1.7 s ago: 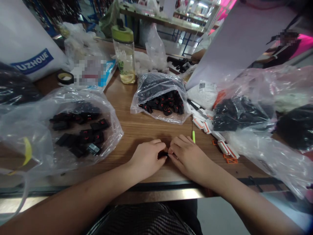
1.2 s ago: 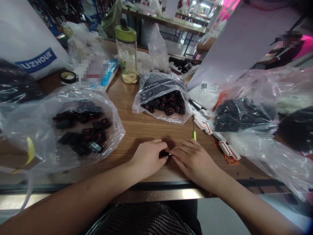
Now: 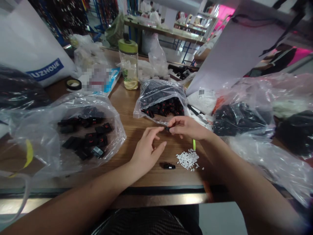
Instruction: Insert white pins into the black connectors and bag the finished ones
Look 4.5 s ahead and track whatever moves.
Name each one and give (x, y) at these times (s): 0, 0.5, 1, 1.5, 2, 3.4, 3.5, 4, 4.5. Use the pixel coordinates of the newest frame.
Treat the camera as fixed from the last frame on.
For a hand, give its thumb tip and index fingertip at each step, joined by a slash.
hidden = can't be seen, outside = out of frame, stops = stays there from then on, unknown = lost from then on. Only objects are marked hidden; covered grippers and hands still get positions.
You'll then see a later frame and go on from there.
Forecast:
black connector: (167, 129) (168, 149) (167, 154) stops
left hand: (165, 143)/(166, 131) (167, 151)/(170, 147) (166, 156)/(169, 151) (167, 157)/(167, 154) (167, 157)/(169, 155) stops
right hand: (167, 131)/(166, 129) (200, 151)/(199, 156) (207, 156)/(200, 157) (203, 154)/(204, 161) (204, 155)/(209, 165) (174, 158)/(172, 159) (184, 154)/(181, 154) (207, 158)/(204, 159) (212, 157)/(208, 158)

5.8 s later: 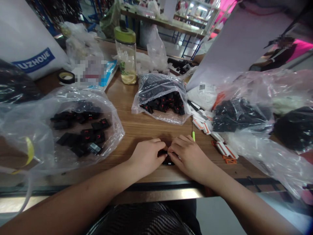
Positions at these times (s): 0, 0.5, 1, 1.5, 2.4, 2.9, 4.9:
black connector: (163, 152) (163, 152) (167, 154) stops
black connector: hidden hidden hidden (167, 122) (166, 146) stops
left hand: (165, 154)/(165, 154) (164, 154)/(167, 153) (163, 158)/(168, 155) (165, 137)/(165, 134) (164, 148)/(168, 144) (163, 150)/(167, 147) (164, 150)/(168, 147)
right hand: (169, 152)/(172, 156) (170, 154)/(171, 159) (165, 107)/(168, 110) (169, 122)/(168, 121) (203, 154)/(204, 160) (208, 156)/(205, 158) (207, 158)/(208, 160)

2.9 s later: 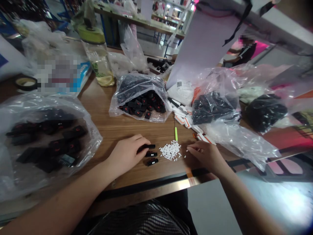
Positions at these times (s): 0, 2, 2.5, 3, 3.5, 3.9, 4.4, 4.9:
large clear bag of black connectors: (47, 138) (47, 138) (47, 138) (47, 138) (47, 138) (47, 138) (35, 141) (34, 150)
left hand: (146, 149)/(150, 146) (147, 149)/(150, 145) (147, 150)/(149, 147) (147, 149)/(148, 147) (146, 149)/(148, 147) (147, 149)/(148, 147) (147, 148)/(149, 138) unknown
right hand: (189, 148)/(188, 150) (188, 150)/(191, 152) (154, 144)/(155, 147) (152, 146)/(153, 149) (154, 148)/(152, 151) (151, 147)/(146, 147) (87, 138)/(99, 140) (129, 135)/(125, 138)

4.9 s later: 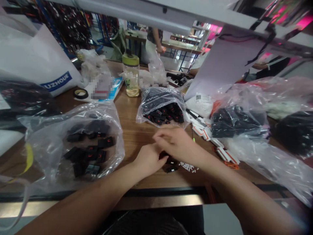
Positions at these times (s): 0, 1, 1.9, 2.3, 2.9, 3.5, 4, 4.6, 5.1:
black connector: hidden hidden hidden hidden hidden hidden hidden (168, 123) (167, 136)
right hand: (155, 140)/(151, 143) (201, 148)/(197, 149) (196, 151)/(197, 156) (198, 151)/(197, 156) (181, 151)/(180, 155) (171, 154)/(171, 158) (178, 155)/(174, 155) (168, 126)/(166, 121) (163, 142)/(162, 137)

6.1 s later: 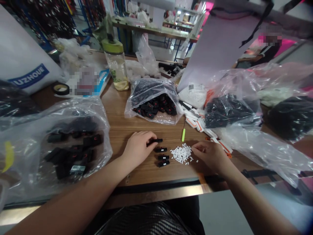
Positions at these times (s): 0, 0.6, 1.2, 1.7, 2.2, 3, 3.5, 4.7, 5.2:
black connector: hidden hidden hidden hidden hidden hidden hidden (153, 115) (152, 131)
left hand: (155, 143)/(155, 141) (155, 143)/(157, 141) (155, 143)/(157, 140) (156, 143)/(157, 141) (156, 143)/(156, 142) (156, 144)/(157, 142) (156, 144)/(157, 142) (151, 147)/(157, 142) (152, 136)/(154, 129)
right hand: (193, 149)/(193, 153) (161, 140)/(162, 143) (162, 142)/(161, 145) (193, 147)/(192, 153) (196, 147)/(194, 150) (166, 140)/(166, 142) (160, 140)/(161, 144) (152, 118)/(152, 115) (152, 133)/(152, 131)

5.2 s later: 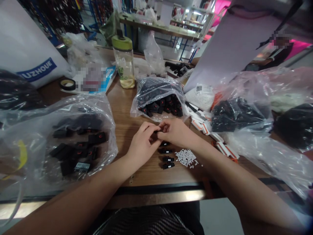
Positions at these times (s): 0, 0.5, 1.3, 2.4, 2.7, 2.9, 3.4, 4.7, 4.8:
black connector: (158, 132) (155, 134) (160, 137) (160, 139) (161, 139) (160, 139) (158, 138) (161, 138) (161, 138)
left hand: (158, 138)/(161, 131) (158, 136)/(160, 133) (160, 139)/(161, 137) (160, 140)/(163, 137) (160, 141)/(161, 139) stops
right hand: (159, 134)/(158, 132) (190, 142)/(188, 145) (203, 150)/(202, 153) (203, 150)/(203, 155) unknown

